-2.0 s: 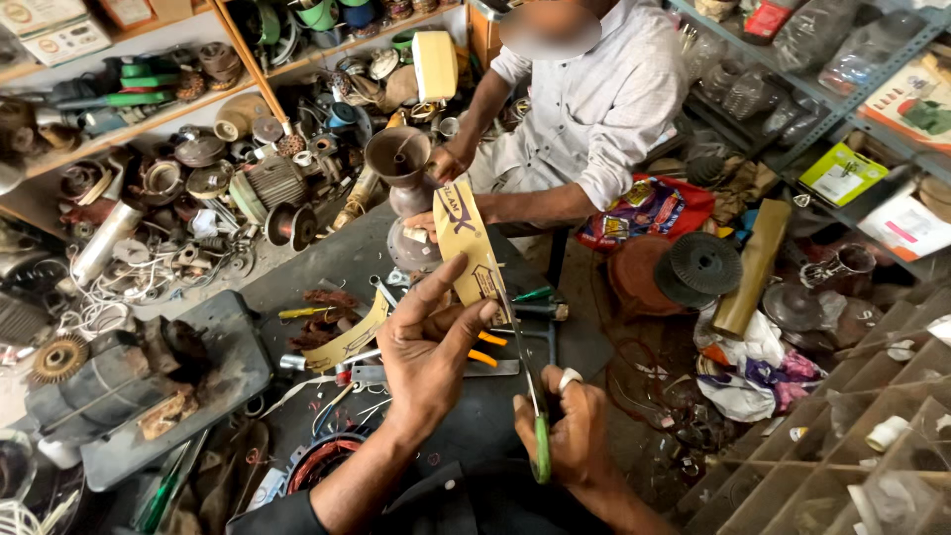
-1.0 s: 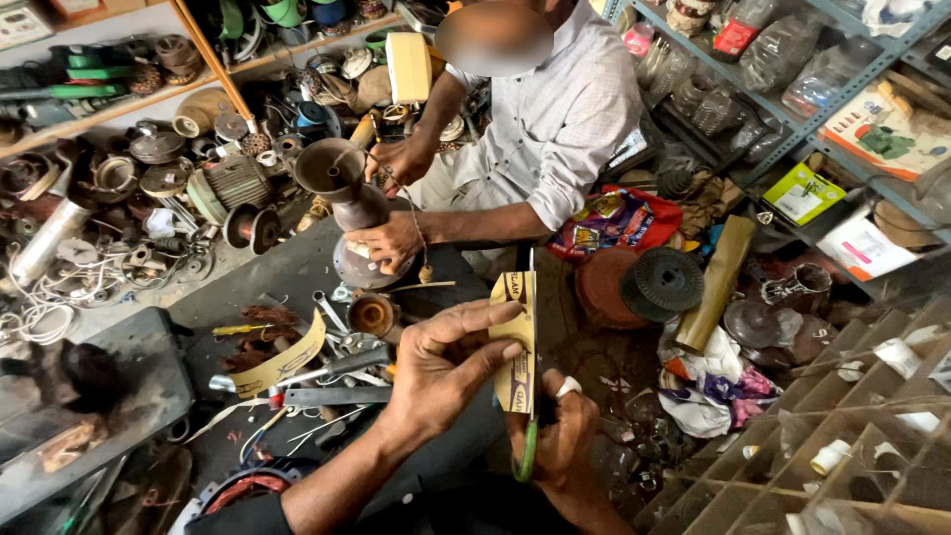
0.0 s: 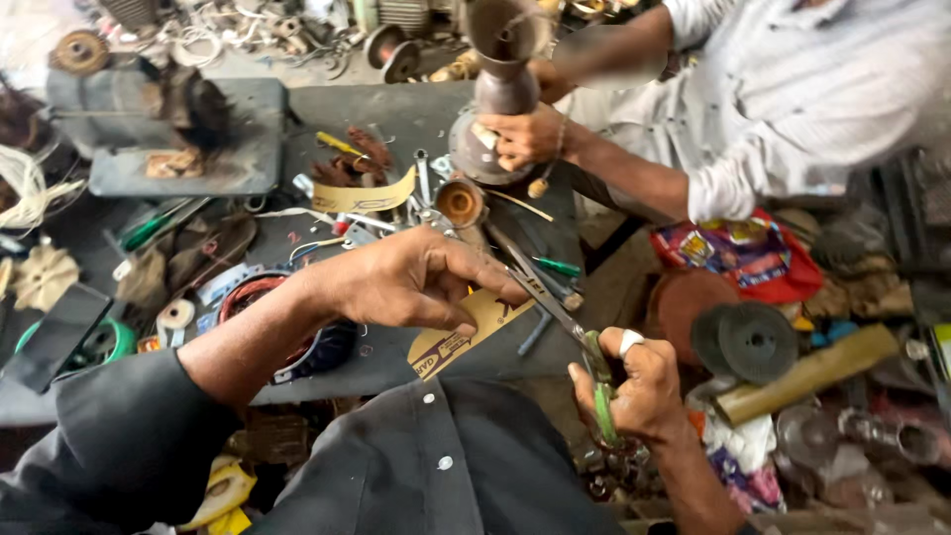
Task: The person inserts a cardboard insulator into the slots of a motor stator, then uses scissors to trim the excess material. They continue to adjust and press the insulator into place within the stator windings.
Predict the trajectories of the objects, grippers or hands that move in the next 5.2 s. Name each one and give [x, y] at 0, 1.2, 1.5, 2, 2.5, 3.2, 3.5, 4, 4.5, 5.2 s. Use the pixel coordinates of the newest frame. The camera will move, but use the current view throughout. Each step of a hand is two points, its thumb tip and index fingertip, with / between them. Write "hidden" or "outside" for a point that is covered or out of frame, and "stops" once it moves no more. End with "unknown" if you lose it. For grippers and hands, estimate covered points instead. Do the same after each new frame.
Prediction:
green-handled scissors: [580, 339] [305, 285] [291, 273] stops
short printed cardboard strip: [464, 330] [204, 277] [271, 262] [289, 387] [273, 378] [264, 387] [273, 385] [274, 368] [265, 371] [253, 372]
blue motor stator with copper windings: [282, 327] [282, 327] [282, 327] [249, 339] [251, 342] [258, 346] [264, 347] [222, 341] [262, 335] [268, 331]
left hand: [465, 332]/[515, 299] [185, 275]/[170, 269] [167, 286]/[185, 289] [270, 347]/[291, 345] [287, 339]/[291, 342] [294, 344]/[307, 341] [295, 346]/[306, 343] [220, 327]/[229, 305] [245, 404]/[243, 375] [241, 408]/[246, 375]
right hand: [574, 367]/[601, 359] [301, 295]/[287, 272] [286, 281]/[272, 266] [316, 391]/[287, 379] [301, 382]/[279, 367] [298, 376]/[270, 357] [294, 367]/[277, 355] [297, 360]/[276, 352] [288, 361]/[260, 353] [279, 368]/[251, 358]

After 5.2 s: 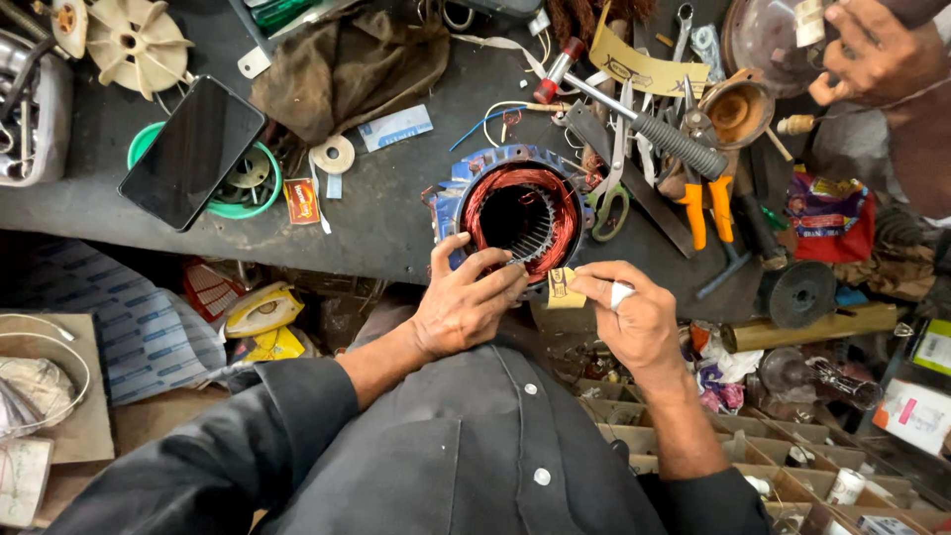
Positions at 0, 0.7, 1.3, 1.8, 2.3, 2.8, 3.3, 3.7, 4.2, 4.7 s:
short printed cardboard strip: [563, 288] [540, 299] hidden hidden hidden [516, 268] [504, 281] stops
blue motor stator with copper windings: [517, 217] [516, 214] [481, 167] [481, 169] [519, 169] [521, 204] [510, 210] [518, 211] [524, 217] [522, 218]
left hand: [498, 305]/[525, 278] [502, 305]/[525, 279] [477, 236]/[487, 214] [497, 189]/[503, 176] [490, 232]/[495, 199] [436, 236]/[477, 196] [468, 244]/[482, 217] [485, 247]/[479, 214] [480, 239]/[516, 196] [469, 233]/[530, 178]
right hand: [593, 291]/[574, 276] [571, 292]/[558, 275] [509, 181]/[514, 170] [497, 181]/[494, 170] [509, 207]/[499, 197] [537, 264]/[533, 255] [529, 275]/[523, 260] [540, 276]/[530, 268] [529, 277]/[530, 256] [527, 276]/[531, 263]

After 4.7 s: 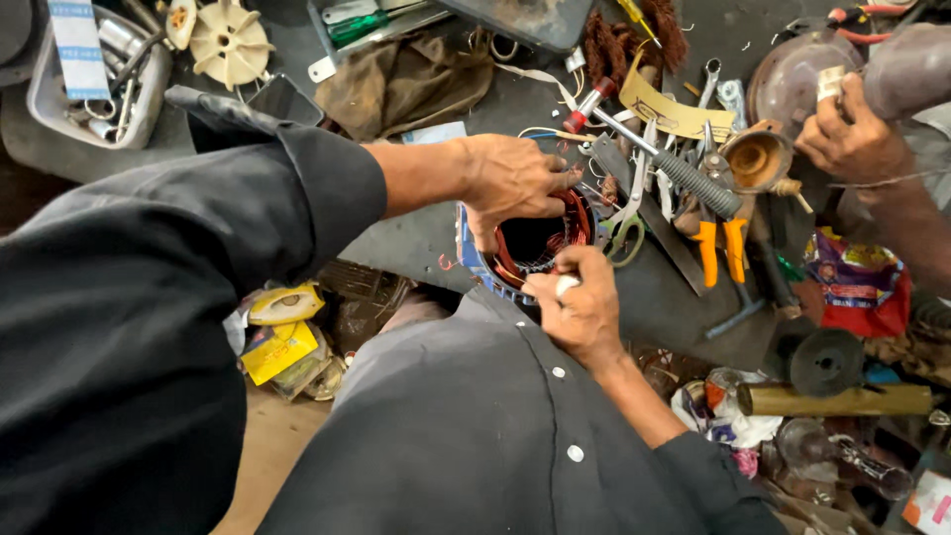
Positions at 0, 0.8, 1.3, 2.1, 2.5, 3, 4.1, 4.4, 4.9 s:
blue motor stator with copper windings: [532, 235] [519, 228] [517, 236] [515, 233] [512, 239] [508, 234] [507, 224] [512, 223] [514, 221]
left hand: [482, 241]/[544, 201] [475, 306]/[501, 274] [470, 311]/[498, 281] [487, 302]/[510, 282] [486, 305]/[509, 288] [461, 289]/[449, 258] [470, 274]/[468, 269] [481, 275]/[479, 273] [486, 275]/[484, 270]
right hand: [530, 287]/[534, 275] [523, 305]/[526, 283] [522, 303]/[518, 297] [528, 307]/[518, 299] [524, 310]/[517, 301] [544, 296]/[566, 281] [526, 292]/[529, 276] [528, 288]/[525, 275] [533, 287]/[529, 278]

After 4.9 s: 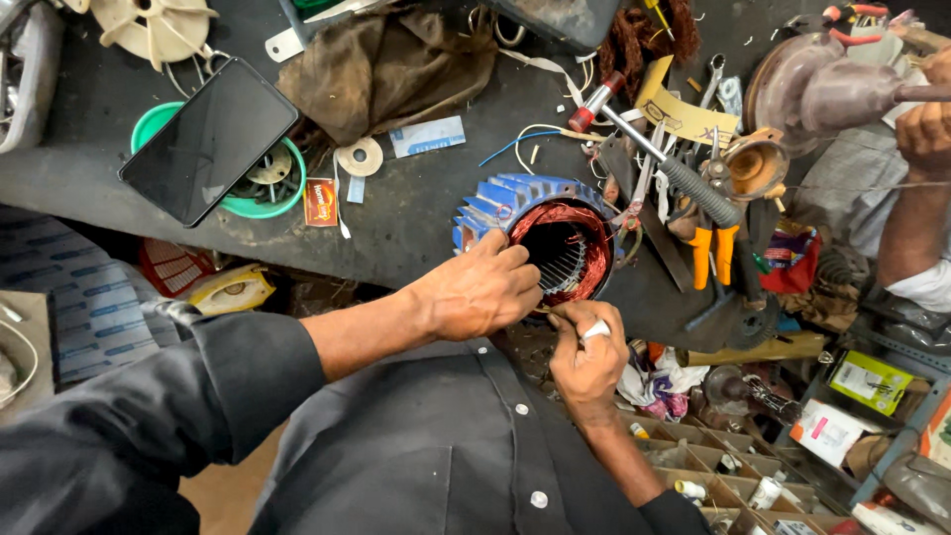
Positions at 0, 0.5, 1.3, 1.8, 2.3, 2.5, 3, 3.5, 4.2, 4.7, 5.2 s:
green-handled scissors: [635, 213] [635, 213] [635, 213] [635, 213] [635, 213] [635, 213] [635, 213] [635, 213] [646, 230] [647, 260] [891, 432]
short printed cardboard strip: [544, 309] [542, 306] [544, 306] [531, 300] [534, 300] [525, 306] [532, 316] [556, 304] [685, 293] [751, 318] [850, 305]
blue motor stator with copper windings: [547, 242] [550, 240] [553, 242] [553, 242] [557, 241] [551, 252] [550, 262] [568, 260] [576, 301] stops
left hand: [515, 307]/[511, 300] [512, 307]/[505, 300] [508, 323]/[514, 308] [498, 289]/[503, 269] [496, 295]/[494, 282] [491, 300]/[482, 278] [508, 316]/[510, 296] [503, 309]/[500, 280] [700, 315]/[696, 293] [783, 338]/[749, 321] [879, 329]/[845, 309]
right hand: [565, 317]/[563, 310] [561, 312]/[563, 307] [576, 316]/[569, 303] [548, 316]/[564, 302] [561, 313]/[569, 303] [555, 320]/[563, 314] [555, 322]/[561, 320] [566, 313]/[571, 308] [614, 241]/[628, 242] [622, 259]/[622, 261] [747, 376]/[776, 355]

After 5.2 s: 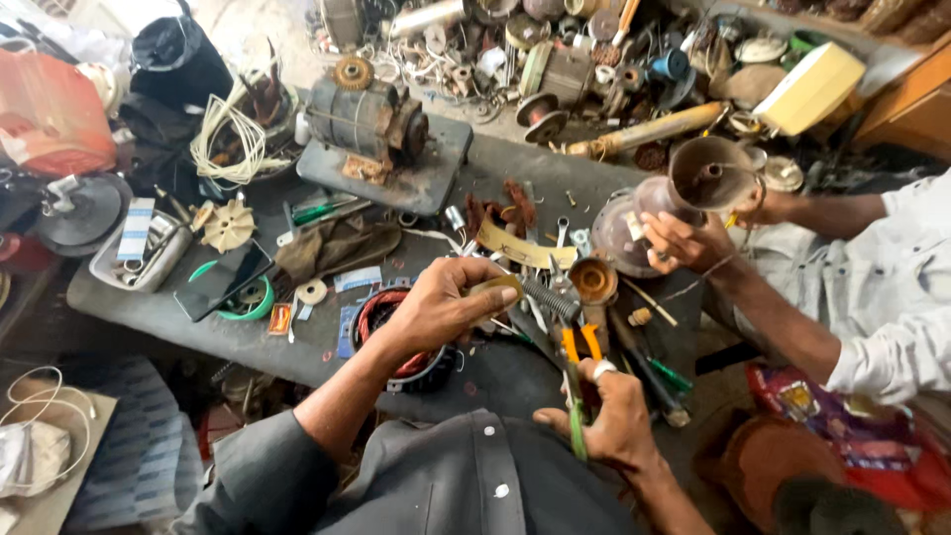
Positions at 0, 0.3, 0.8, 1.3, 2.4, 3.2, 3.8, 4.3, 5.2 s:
green-handled scissors: [571, 386] [575, 361] [547, 358] [441, 375] stops
short printed cardboard strip: [498, 285] [514, 273] [473, 282] [409, 321] [413, 335] [405, 325] [395, 328] [401, 323] [416, 328]
long printed cardboard strip: [525, 250] [525, 250] [525, 250] [498, 250] [468, 347] [417, 377] [413, 372] [418, 370] [447, 367]
left hand: [512, 294]/[515, 296] [527, 289]/[532, 292] [484, 282]/[489, 276] [379, 358]/[384, 333] [409, 298]/[420, 269] [380, 285]/[388, 263] [362, 288]/[368, 269] [363, 284]/[371, 267] [389, 333]/[401, 272]
right hand: [541, 407]/[575, 391] [560, 378]/[588, 373] [545, 395]/[568, 388] [516, 253]/[510, 241] [457, 307]/[457, 292] [422, 338]/[432, 298] [431, 358]/[439, 332] [436, 358]/[447, 328] [450, 342]/[465, 292]

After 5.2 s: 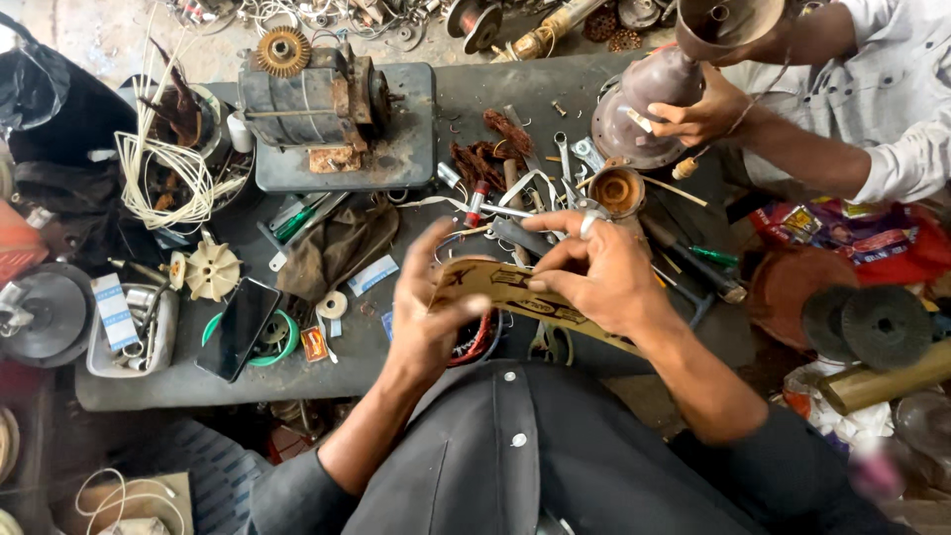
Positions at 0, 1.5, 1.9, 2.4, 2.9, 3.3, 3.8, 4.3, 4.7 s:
green-handled scissors: [550, 339] [541, 271] [511, 252] [509, 257] [570, 136] [611, 121] [600, 147] [595, 172] [704, 75]
short printed cardboard strip: [498, 281] [468, 176] [462, 185] [454, 192] [496, 201] [536, 212] [554, 273] [548, 299] [541, 180]
long printed cardboard strip: [547, 305] [509, 159] [504, 172] stops
left hand: [482, 298]/[457, 233] [468, 170]/[457, 171] [464, 179]/[454, 181] [465, 181]/[455, 184] [514, 193]/[503, 192] [487, 229]/[477, 207] [508, 307]/[510, 286] [517, 337]/[542, 285] [521, 234]/[529, 171]
right hand: [534, 279]/[525, 225] [535, 288]/[536, 297] [505, 266]/[509, 275] [501, 267]/[509, 279] [539, 176]/[540, 165] [580, 184]/[582, 166] [588, 217]/[580, 192] [577, 235]/[576, 207] [627, 141]/[640, 126]

